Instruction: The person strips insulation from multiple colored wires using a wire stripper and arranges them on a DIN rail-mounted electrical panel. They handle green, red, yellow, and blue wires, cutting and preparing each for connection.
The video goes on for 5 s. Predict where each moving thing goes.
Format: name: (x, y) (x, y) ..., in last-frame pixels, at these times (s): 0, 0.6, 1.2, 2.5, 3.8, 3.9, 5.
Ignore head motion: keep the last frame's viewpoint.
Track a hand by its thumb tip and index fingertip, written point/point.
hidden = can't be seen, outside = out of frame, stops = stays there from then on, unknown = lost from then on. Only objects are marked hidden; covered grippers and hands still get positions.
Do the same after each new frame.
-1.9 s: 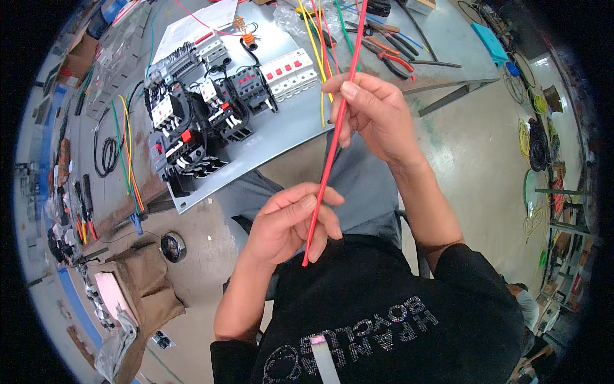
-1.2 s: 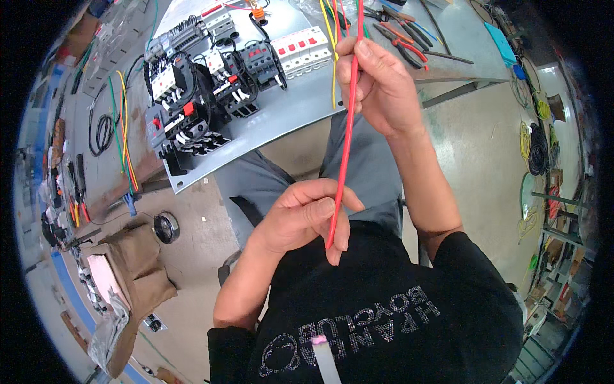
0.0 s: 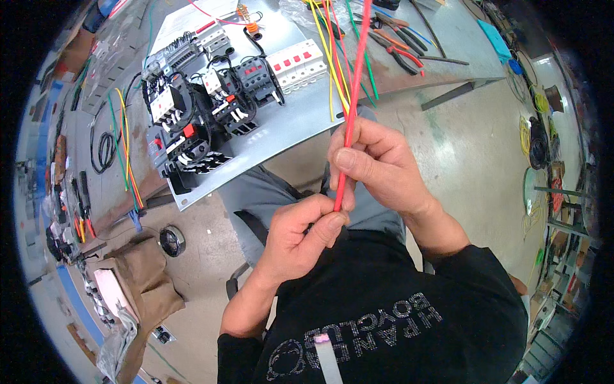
thick red wire: (357, 82) (372, 45) (374, 132) (145, 152) stops
thick yellow wire: (128, 136) (128, 136) (128, 136) (130, 118) (366, 35) (365, 38) (365, 108)
left hand: (338, 216)/(342, 219) (329, 218)/(327, 222) (319, 222)/(320, 219) (129, 157)/(128, 157) (349, 132)/(352, 146) (349, 141)/(352, 155) (326, 236)/(334, 239)
right hand: (342, 151)/(335, 160) (351, 121)/(339, 125) (428, 56)/(402, 75) (339, 130)/(324, 126) outside outside outside

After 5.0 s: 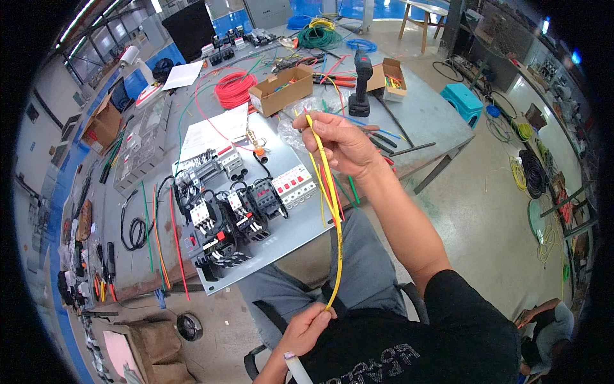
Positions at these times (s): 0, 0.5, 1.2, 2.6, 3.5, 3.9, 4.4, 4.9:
thick yellow wire: (338, 216) (310, 203) (299, 203) (308, 208) (308, 230) (315, 233) (316, 226) (315, 213)
left hand: (326, 311)/(334, 314) (315, 290)/(323, 294) (301, 286)/(315, 293) (307, 286)/(319, 295) (310, 266)/(331, 268) (322, 286)/(344, 289) (328, 301)/(349, 305) (323, 294)/(342, 310)
right hand: (317, 122)/(297, 124) (309, 130)/(302, 126) (298, 171)/(289, 168) (307, 181)/(301, 168) (284, 161)/(271, 172) (279, 161)/(265, 171) (278, 141)/(266, 152) (282, 126)/(269, 135)

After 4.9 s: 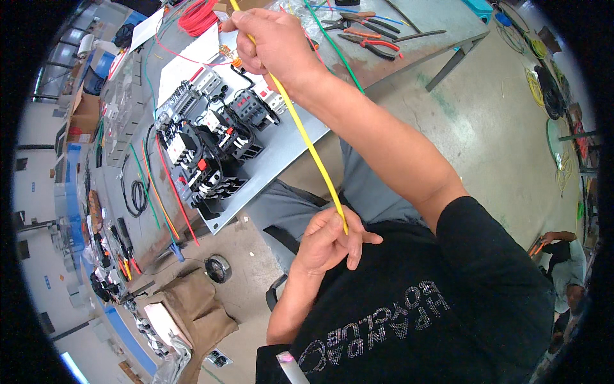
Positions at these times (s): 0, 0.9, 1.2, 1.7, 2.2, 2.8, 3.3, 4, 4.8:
thick yellow wire: (287, 100) (255, 111) (265, 114) (302, 114) (295, 126) (272, 98) (270, 97) (186, 202) (168, 187)
thick green wire: (145, 186) (145, 186) (145, 186) (145, 186) (145, 186) (145, 186) (145, 186) (145, 186) (98, 187)
left hand: (331, 212)/(357, 230) (285, 191)/(303, 200) (297, 199)/(311, 214) (313, 240)/(324, 254) (309, 240)/(323, 250) (303, 233)/(320, 226) (281, 241)/(293, 238) (203, 249)/(209, 251) (154, 233)/(159, 229)
right hand: (236, 18)/(224, 33) (255, 112)/(238, 130) (258, 104)/(246, 124) (267, 52)/(253, 72) (278, 16)/(252, 38) (257, 87)/(240, 118) (245, 99)/(229, 116) (289, 138)/(279, 141) (271, 181)/(263, 179)

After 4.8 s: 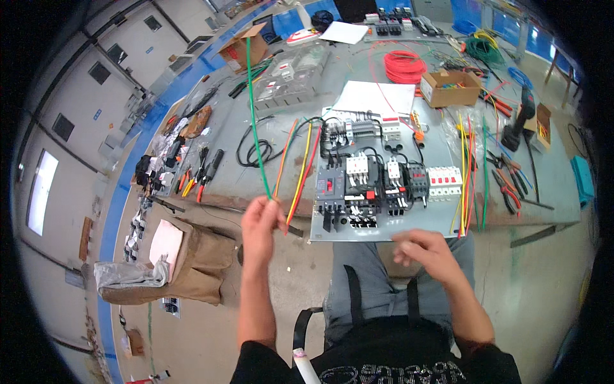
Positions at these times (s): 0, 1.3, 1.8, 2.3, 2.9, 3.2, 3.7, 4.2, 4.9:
thick green wire: (254, 125) (442, 182) (441, 181) (445, 203) (445, 233) (371, 217) (292, 184) (297, 186) (297, 186)
thin green wire: (282, 166) (282, 166) (282, 166) (282, 166) (282, 166) (282, 166) (282, 166) (282, 166) (264, 164)
thin red and yellow wire pair: (284, 163) (284, 163) (284, 163) (284, 163) (284, 163) (284, 163) (284, 163) (284, 163) (264, 162)
left hand: (274, 203)/(279, 203) (403, 273)/(402, 289) (405, 269)/(411, 282) (392, 287)/(396, 298) (384, 301)/(388, 312) (346, 283)/(354, 291) (277, 207)/(274, 211) (266, 206)/(261, 212) (257, 196)/(263, 204)
right hand: (403, 244)/(394, 238) (442, 194)/(436, 184) (435, 210)/(430, 198) (450, 198)/(446, 181) (480, 173)/(474, 164) (467, 179)/(454, 159) (451, 211)/(443, 202) (452, 226)/(444, 218) (429, 242)/(420, 236)

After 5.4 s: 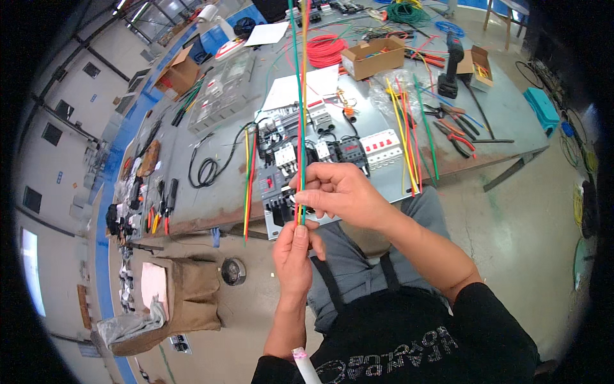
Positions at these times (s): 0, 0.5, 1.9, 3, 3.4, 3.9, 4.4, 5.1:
thin green wire: (301, 120) (357, 124) (367, 105) (372, 165) (384, 133) (416, 124) (408, 125) (344, 157)
thin red and yellow wire pair: (302, 115) (257, 138) (338, 144) (369, 163) (376, 150) (391, 174) (228, 177) (231, 178)
left hand: (299, 227)/(315, 226) (267, 223)/(282, 222) (328, 257)/(337, 260) (341, 252)/(348, 251) (341, 256)/(352, 263) (348, 280)/(358, 289) (248, 254)/(258, 258) (315, 245)/(317, 242)
right hand: (303, 196)/(295, 188) (346, 158)/(337, 153) (345, 140)/(343, 147) (348, 206)/(351, 195) (352, 190)/(351, 189) (399, 88)/(402, 94) (379, 135)/(375, 134) (331, 211)/(333, 210)

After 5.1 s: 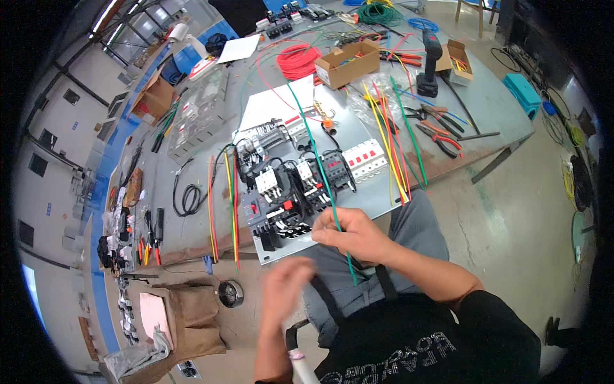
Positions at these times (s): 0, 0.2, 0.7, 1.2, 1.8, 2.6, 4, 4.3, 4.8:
thin green wire: (323, 178) (342, 193) (380, 195) (386, 200) (363, 188) (353, 179) (379, 197) (376, 190) (375, 182)
left hand: (306, 269)/(307, 265) (354, 268)/(360, 266) (356, 297)/(358, 299) (356, 307)/(358, 311) (353, 241)/(374, 254) (358, 252)/(373, 268) (365, 258)/(381, 267) (365, 252)/(380, 259) (359, 256)/(374, 266)
right hand: (316, 236)/(318, 234) (329, 223)/(327, 225) (381, 157)/(370, 171) (393, 118)/(382, 136) (364, 191)/(355, 202) (359, 215)/(359, 227) (380, 214)/(367, 226) (378, 199)/(371, 227) (373, 201)/(371, 223)

